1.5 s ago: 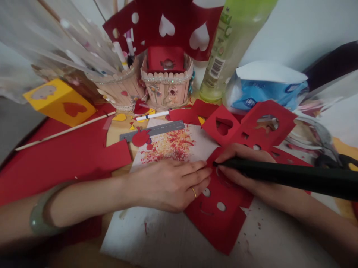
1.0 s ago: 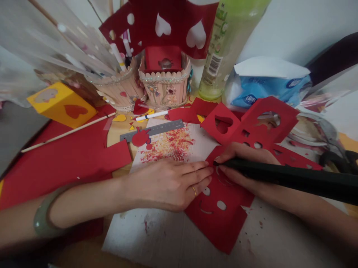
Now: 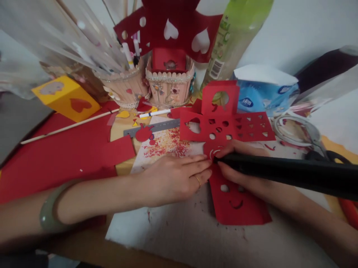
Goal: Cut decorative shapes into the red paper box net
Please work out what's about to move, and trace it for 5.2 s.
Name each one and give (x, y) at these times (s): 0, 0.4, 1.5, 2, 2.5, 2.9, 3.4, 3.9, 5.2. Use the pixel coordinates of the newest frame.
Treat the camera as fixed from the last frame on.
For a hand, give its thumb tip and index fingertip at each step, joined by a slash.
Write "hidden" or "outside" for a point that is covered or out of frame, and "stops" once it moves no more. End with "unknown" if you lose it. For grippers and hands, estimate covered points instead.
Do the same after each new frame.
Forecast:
black craft knife: (290, 171) (281, 181) (269, 181) (267, 179) (265, 174) (265, 179) (268, 183) (266, 185) (272, 182)
left hand: (204, 178)/(210, 172) (200, 176)/(209, 167) (202, 175)/(211, 167) (202, 175)/(211, 166) (204, 175)/(213, 168) (204, 175)/(213, 167) (205, 176)/(214, 166) (205, 176)/(213, 166) (201, 172)/(211, 167)
right hand: (218, 163)/(219, 160) (217, 166)/(219, 164) (224, 168)/(224, 168) (223, 166)/(224, 165) (221, 166)/(222, 165) (222, 168)/(223, 167) (226, 169)/(223, 168) (227, 170)/(225, 170) (227, 172)/(225, 172)

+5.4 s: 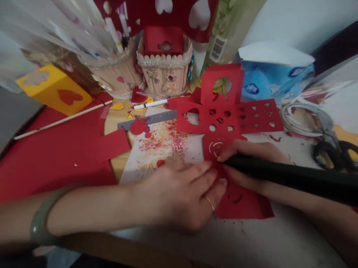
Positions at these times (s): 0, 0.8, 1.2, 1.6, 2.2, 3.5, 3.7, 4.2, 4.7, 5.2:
red paper box net with cut-outs: (222, 136) (244, 141) (240, 144) (239, 144) (237, 147) (245, 155) (245, 150) (242, 152) stops
black craft knife: (291, 176) (316, 184) (299, 198) (284, 209) (279, 211) (320, 177) (301, 192) (278, 207) (267, 213) (280, 208)
left hand: (216, 193)/(220, 182) (213, 182)/(214, 170) (208, 180)/(214, 170) (207, 179)/(213, 168) (203, 177)/(214, 164) (200, 179)/(206, 176) (197, 178)/(209, 176) (201, 182)/(209, 174) stops
right hand: (224, 166)/(225, 163) (231, 163)/(230, 155) (231, 170)/(231, 167) (229, 173)/(231, 170) (229, 176)/(230, 177) (262, 165)/(269, 160) (230, 172)/(230, 166) (226, 175)/(230, 175) (229, 181)/(231, 186) (228, 177)/(234, 180)

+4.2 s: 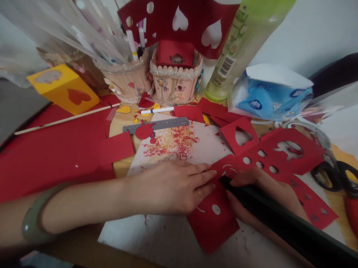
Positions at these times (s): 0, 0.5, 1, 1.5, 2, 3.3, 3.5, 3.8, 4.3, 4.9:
red paper box net with cut-outs: (246, 165) (245, 167) (245, 166) (245, 167) (246, 166) (263, 171) (253, 174) (253, 172) hidden hidden
black craft knife: (282, 226) (271, 230) (284, 227) (283, 226) (286, 223) hidden hidden hidden outside hidden
left hand: (205, 192)/(212, 185) (205, 190)/(212, 185) (203, 192)/(212, 184) (204, 190)/(212, 184) (203, 191)/(213, 185) (215, 176)/(221, 154) (217, 193)/(221, 153) (212, 170)/(212, 161) unknown
right hand: (230, 187)/(235, 188) (232, 193)/(235, 200) (232, 190)/(239, 193) (230, 190)/(235, 193) (229, 186)/(236, 189) (263, 169)/(274, 166) (308, 158)/(312, 157) outside (355, 153)/outside unknown

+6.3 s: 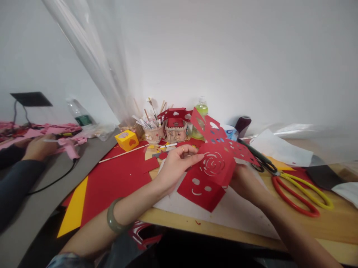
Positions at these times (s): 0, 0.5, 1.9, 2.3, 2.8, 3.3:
red paper box net with cut-outs: (217, 151) (220, 155) (205, 194) (219, 179) (222, 155) (201, 155)
black craft knife: (260, 156) (260, 156) (260, 156) (260, 156) (255, 152) (253, 150)
left hand: (205, 156)/(197, 155) (203, 155)/(202, 151) (195, 154)/(199, 148) (197, 153)/(203, 152) (198, 161)/(201, 160) (191, 159)/(191, 159)
right hand: (216, 173)/(211, 166) (237, 172)/(229, 154) (220, 191)/(216, 200) (229, 184)/(226, 171) (229, 173)/(228, 163) (261, 157)/(257, 156)

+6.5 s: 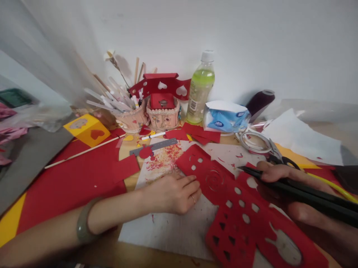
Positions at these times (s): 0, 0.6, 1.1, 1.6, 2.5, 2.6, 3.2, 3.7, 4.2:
red paper box net with cut-outs: (230, 194) (229, 184) (223, 179) (222, 177) (220, 174) (220, 175) (222, 174) (219, 168) (218, 166)
black craft knife: hidden (275, 173) (255, 178) (246, 192) (235, 195) (234, 195) (235, 191) (236, 188) (228, 187)
left hand: (196, 194)/(195, 192) (200, 198)/(201, 193) (200, 193)/(205, 188) (201, 195)/(203, 190) (201, 194)/(204, 189) (200, 195)/(203, 190) (200, 197)/(205, 190) (200, 196)/(201, 194) (200, 194)/(203, 191)

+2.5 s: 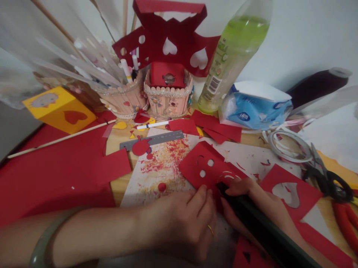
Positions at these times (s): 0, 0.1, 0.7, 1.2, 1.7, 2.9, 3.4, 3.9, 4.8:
red paper box net with cut-outs: (245, 195) (245, 196) (248, 196) (244, 185) (242, 182) (238, 180) stops
black craft knife: (268, 234) (269, 234) (271, 229) (273, 225) (259, 220) (247, 217) (248, 215) (249, 214) hidden
left hand: (215, 224)/(216, 208) (214, 225)/(215, 208) (213, 229)/(217, 211) (214, 228)/(212, 214) (214, 226)/(214, 209) (212, 224)/(217, 203) (209, 218)/(215, 201) (203, 215)/(208, 206) (205, 217)/(211, 198)

